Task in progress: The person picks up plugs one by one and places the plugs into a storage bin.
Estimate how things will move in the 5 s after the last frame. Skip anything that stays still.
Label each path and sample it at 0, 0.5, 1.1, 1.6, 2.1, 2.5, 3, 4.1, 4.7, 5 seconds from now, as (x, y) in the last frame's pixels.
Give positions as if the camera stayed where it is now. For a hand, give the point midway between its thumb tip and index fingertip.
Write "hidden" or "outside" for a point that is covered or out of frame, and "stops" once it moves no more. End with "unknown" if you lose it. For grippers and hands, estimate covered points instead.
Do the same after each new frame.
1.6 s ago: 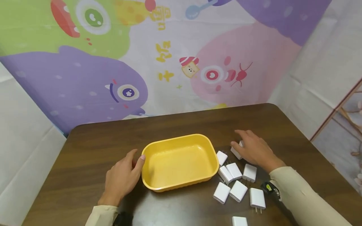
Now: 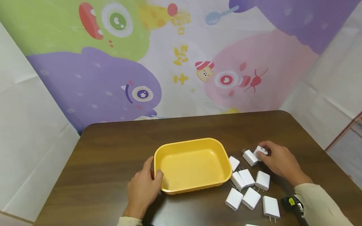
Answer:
white charger plug: (260, 152) (255, 148) (246, 146) (232, 148) (215, 150) (202, 154) (189, 156) (177, 166) stops
right hand: (253, 147) (253, 144) (247, 142) (233, 144) (216, 147) (203, 149) (189, 150) (175, 159) (178, 158) (179, 158)

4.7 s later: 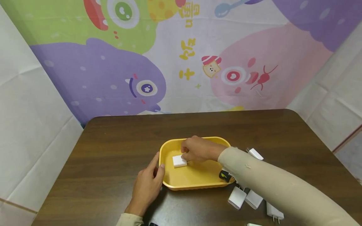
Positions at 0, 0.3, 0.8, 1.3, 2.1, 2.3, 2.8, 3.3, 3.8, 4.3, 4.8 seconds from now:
right hand: (181, 154) (182, 154) (188, 151) (196, 150) (214, 147) (218, 147) (228, 149) (237, 159) (245, 168) (256, 170) (264, 173)

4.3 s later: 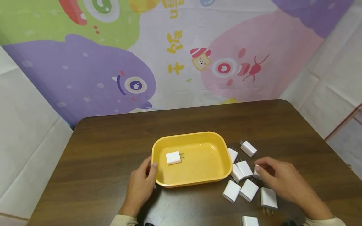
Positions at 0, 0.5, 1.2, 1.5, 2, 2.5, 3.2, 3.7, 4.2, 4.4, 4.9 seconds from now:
white charger plug: (258, 172) (260, 171) (259, 170) (260, 169) (262, 170) (263, 171) (264, 172) (262, 163) (254, 155) (250, 153) (238, 150)
right hand: (249, 163) (257, 165) (254, 166) (254, 164) (256, 166) (256, 167) (257, 165) (255, 159) (250, 151) (247, 149) (236, 147)

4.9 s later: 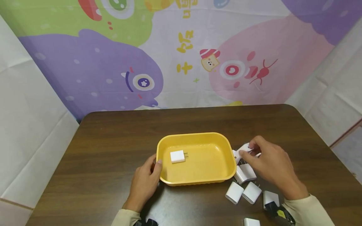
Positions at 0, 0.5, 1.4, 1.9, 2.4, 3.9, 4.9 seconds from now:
white charger plug: (244, 151) (235, 146) (213, 146) (203, 150) (196, 150) stops
right hand: (241, 149) (234, 145) (211, 144) (200, 144) (196, 142) (207, 141) (232, 140)

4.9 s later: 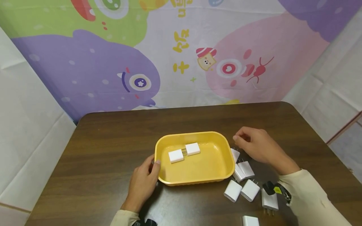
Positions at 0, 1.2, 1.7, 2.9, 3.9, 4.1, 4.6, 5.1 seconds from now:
white charger plug: hidden (250, 149) (248, 151) (252, 152) (250, 146) (248, 146) (237, 153) (219, 162)
right hand: (230, 139) (246, 145) (241, 147) (244, 148) (248, 142) (246, 141) (234, 148) (215, 158)

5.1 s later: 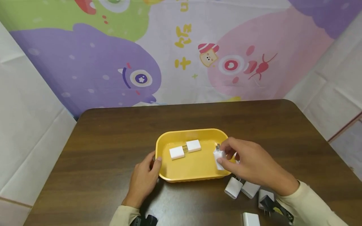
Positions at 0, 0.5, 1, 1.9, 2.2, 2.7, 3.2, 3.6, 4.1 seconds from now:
white charger plug: (220, 159) (195, 153) (179, 159) (176, 167) stops
right hand: (216, 155) (190, 152) (177, 157) (175, 158) (178, 157) (183, 154) (191, 153) (203, 149) (215, 148)

